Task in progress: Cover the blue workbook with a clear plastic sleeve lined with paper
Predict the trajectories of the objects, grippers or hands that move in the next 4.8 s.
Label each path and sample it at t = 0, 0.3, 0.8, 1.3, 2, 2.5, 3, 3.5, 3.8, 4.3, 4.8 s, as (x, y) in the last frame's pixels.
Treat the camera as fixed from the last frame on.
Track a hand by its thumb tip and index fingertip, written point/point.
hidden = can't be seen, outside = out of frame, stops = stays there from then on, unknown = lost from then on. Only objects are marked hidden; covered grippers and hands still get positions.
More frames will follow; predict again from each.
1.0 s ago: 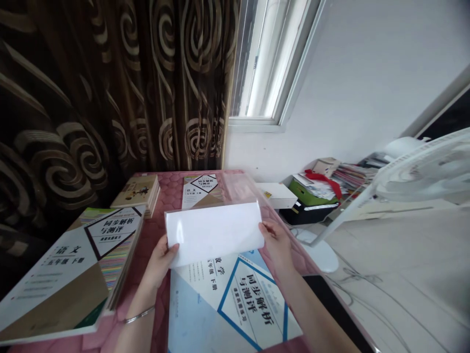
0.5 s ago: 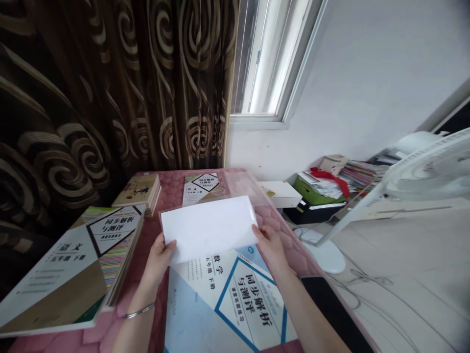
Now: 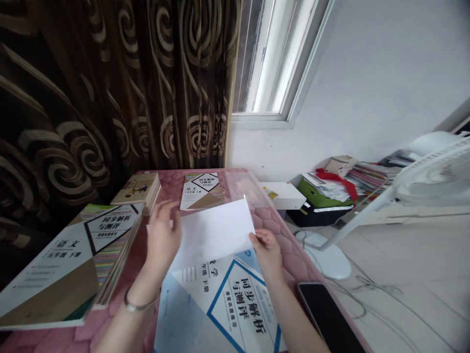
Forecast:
left hand: (177, 214)/(179, 205) (231, 198)/(233, 202) (234, 197)/(237, 203) (239, 200)/(240, 205) (250, 200)/(250, 203) (239, 203)/(234, 206) (160, 222)/(160, 225) (164, 217)/(168, 219) (167, 216)/(170, 218) (162, 222)/(162, 224) (164, 245)/(163, 249)
right hand: (251, 234)/(255, 233) (251, 234)/(254, 235) (255, 232)/(252, 236) (255, 232)/(252, 236) (256, 232)/(253, 236) (255, 235)/(254, 239) (254, 237)/(254, 241) (253, 233)/(253, 236) (250, 223)/(253, 221) (174, 208)/(174, 209) (174, 208)/(174, 210)

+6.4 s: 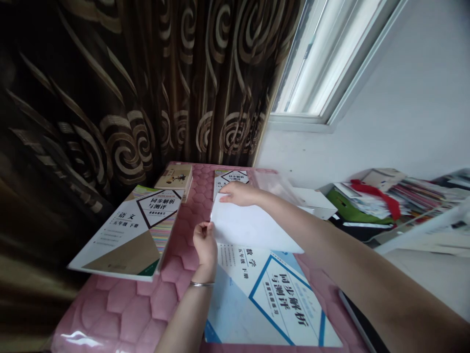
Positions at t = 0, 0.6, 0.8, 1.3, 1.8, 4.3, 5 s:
blue math workbook in clear plastic sleeve: (261, 267) (259, 265) (259, 269) (258, 270) (256, 271) (258, 264) (253, 258)
left hand: (211, 223)/(210, 227) (208, 225)/(202, 229) (207, 230)/(200, 232) (205, 246)/(208, 234) (208, 240)/(210, 234) (207, 223)/(207, 226) (243, 238)/(243, 224)
right hand: (221, 201)/(227, 203) (216, 235)/(216, 232) (212, 246)/(214, 242) (205, 252)/(212, 246) (204, 246)/(206, 244) unknown

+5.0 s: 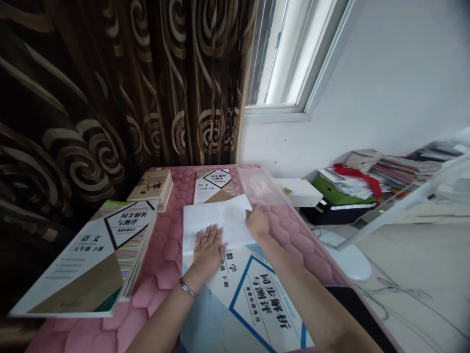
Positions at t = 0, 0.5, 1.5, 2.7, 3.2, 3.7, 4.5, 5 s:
blue math workbook in clear plastic sleeve: (235, 265) (233, 265) (235, 269) (234, 273) (222, 298) (225, 291) (221, 291) (221, 287)
left hand: (223, 245)/(223, 230) (203, 241)/(199, 227) (184, 248)/(178, 244) (181, 274)/(179, 267) (157, 310)/(153, 295) (207, 288)/(207, 261) (216, 242)/(209, 226) (206, 238)/(204, 222)
right hand: (249, 211)/(252, 207) (240, 240)/(238, 227) (255, 233)/(266, 234) (262, 228)/(263, 234) (264, 256)/(266, 260) (244, 266)/(245, 251) (238, 274)/(238, 254) (198, 234)/(202, 221)

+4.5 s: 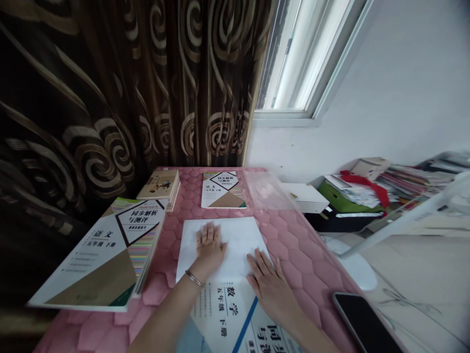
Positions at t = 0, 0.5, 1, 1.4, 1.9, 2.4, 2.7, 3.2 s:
blue math workbook in clear plastic sleeve: (229, 292) (229, 289) (226, 288) (227, 288) (221, 282) (221, 278) (220, 279) (225, 289)
left hand: (224, 243)/(217, 227) (214, 239)/(212, 223) (205, 233)/(193, 221) (201, 232)/(187, 222) (272, 255)/(262, 237) (271, 256)/(262, 238) (267, 256)/(259, 239) (197, 258)/(189, 244)
right hand: (247, 277)/(246, 257) (208, 235)/(211, 222) (238, 227)/(244, 218) (244, 224)/(247, 218) (255, 227)/(260, 222) (256, 227)/(262, 223) (251, 214)/(261, 214) (198, 229)/(206, 225)

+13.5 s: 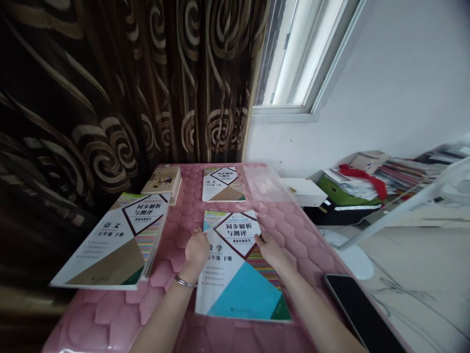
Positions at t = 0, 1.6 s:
blue math workbook in clear plastic sleeve: (236, 263) (235, 249)
left hand: (202, 233)/(200, 235) (207, 222)/(209, 229)

